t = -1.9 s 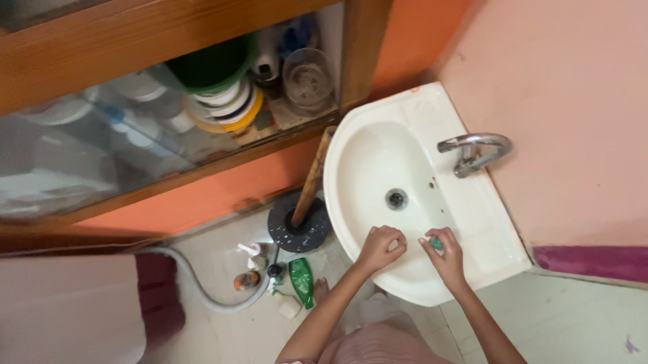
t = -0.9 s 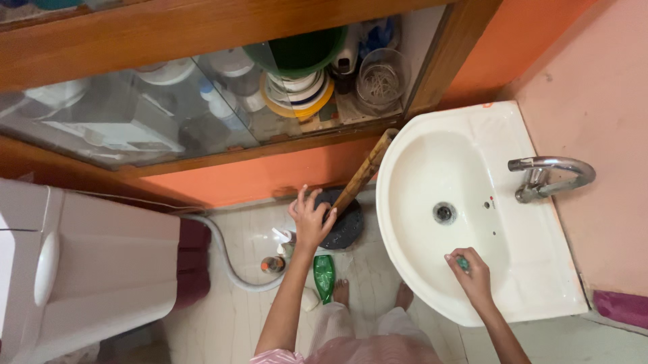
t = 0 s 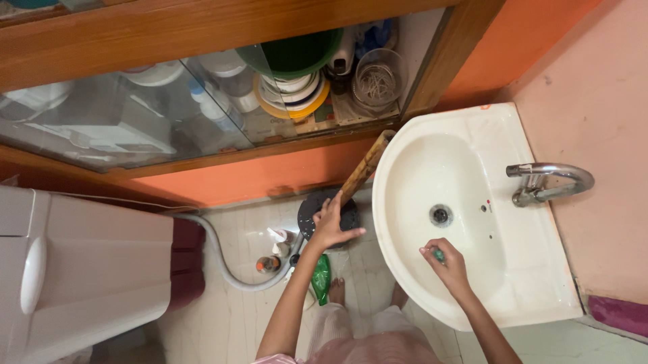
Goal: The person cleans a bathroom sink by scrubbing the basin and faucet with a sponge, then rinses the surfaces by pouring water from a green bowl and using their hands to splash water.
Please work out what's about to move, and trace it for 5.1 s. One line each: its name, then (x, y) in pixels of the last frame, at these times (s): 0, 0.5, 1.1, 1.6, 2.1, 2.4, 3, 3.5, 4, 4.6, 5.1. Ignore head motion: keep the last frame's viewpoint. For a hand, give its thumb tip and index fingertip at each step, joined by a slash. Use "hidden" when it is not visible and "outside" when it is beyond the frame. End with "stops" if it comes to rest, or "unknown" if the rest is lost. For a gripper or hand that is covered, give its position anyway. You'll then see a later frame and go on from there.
small green scrub sponge: (438, 254) (402, 270) (390, 266) (377, 199) (380, 185) (478, 130) (495, 132) (403, 223) (415, 165) (401, 206) (411, 242)
left hand: (363, 233)/(339, 193) (351, 207)/(358, 206) (352, 192)/(371, 196) (332, 199)/(365, 198) (379, 193)/(378, 205) (374, 190)/(365, 204) (380, 190)/(368, 204) (381, 188)/(367, 201) (381, 186)/(365, 199) stops
right hand: (423, 251)/(428, 249) (389, 303)/(397, 270) (393, 296)/(384, 277) (365, 228)/(367, 200) (381, 195)/(379, 175) (454, 130)/(480, 120) (471, 135)/(488, 121) (396, 239)/(397, 222) (398, 175)/(405, 165) (403, 219)/(402, 212) (404, 252)/(409, 251)

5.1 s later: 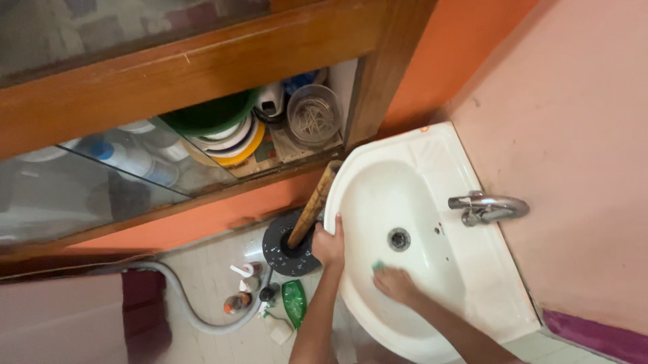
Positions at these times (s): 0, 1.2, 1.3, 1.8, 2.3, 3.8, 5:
small green scrub sponge: (379, 267) (396, 327) (421, 320) (373, 315) (413, 325) hidden hidden
right hand: (373, 279)/(377, 276) (391, 340)/(393, 323) (410, 328)/(417, 312) (373, 326)/(373, 313) (408, 333)/(409, 322) (468, 270)/(486, 265) (460, 250)/(473, 263)

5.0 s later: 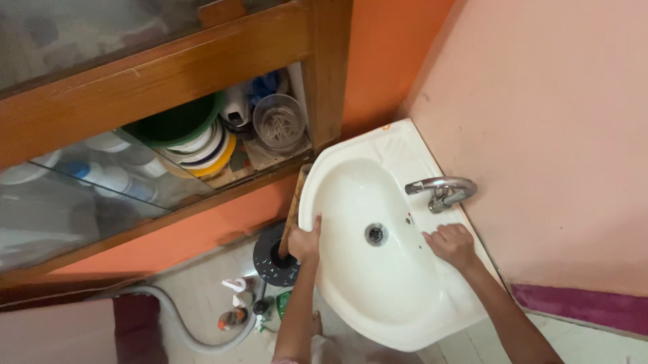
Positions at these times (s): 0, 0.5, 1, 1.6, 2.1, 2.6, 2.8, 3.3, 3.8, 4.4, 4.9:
small green scrub sponge: hidden hidden hidden (455, 202) (438, 206) hidden hidden hidden (396, 213) (402, 223) (410, 212)
right hand: (425, 231)/(438, 241) (393, 186)/(403, 182) (462, 150)/(463, 166) (480, 182)/(470, 180) (432, 197)/(438, 200) (410, 208)/(414, 206) (415, 179)/(419, 179) (431, 187)/(432, 177) (401, 201)/(419, 180) (424, 185)/(413, 196) (395, 208)/(407, 200)

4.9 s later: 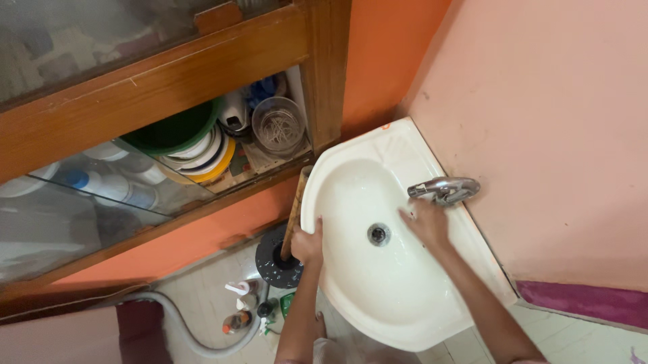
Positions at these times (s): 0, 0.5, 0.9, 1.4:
left hand: (321, 218)/(302, 232) (320, 218)/(300, 228) (331, 216)/(309, 213) (450, 209)/(442, 191)
right hand: (398, 211)/(410, 203) (436, 185)/(440, 179) (418, 182)/(431, 171) (411, 191)/(414, 181)

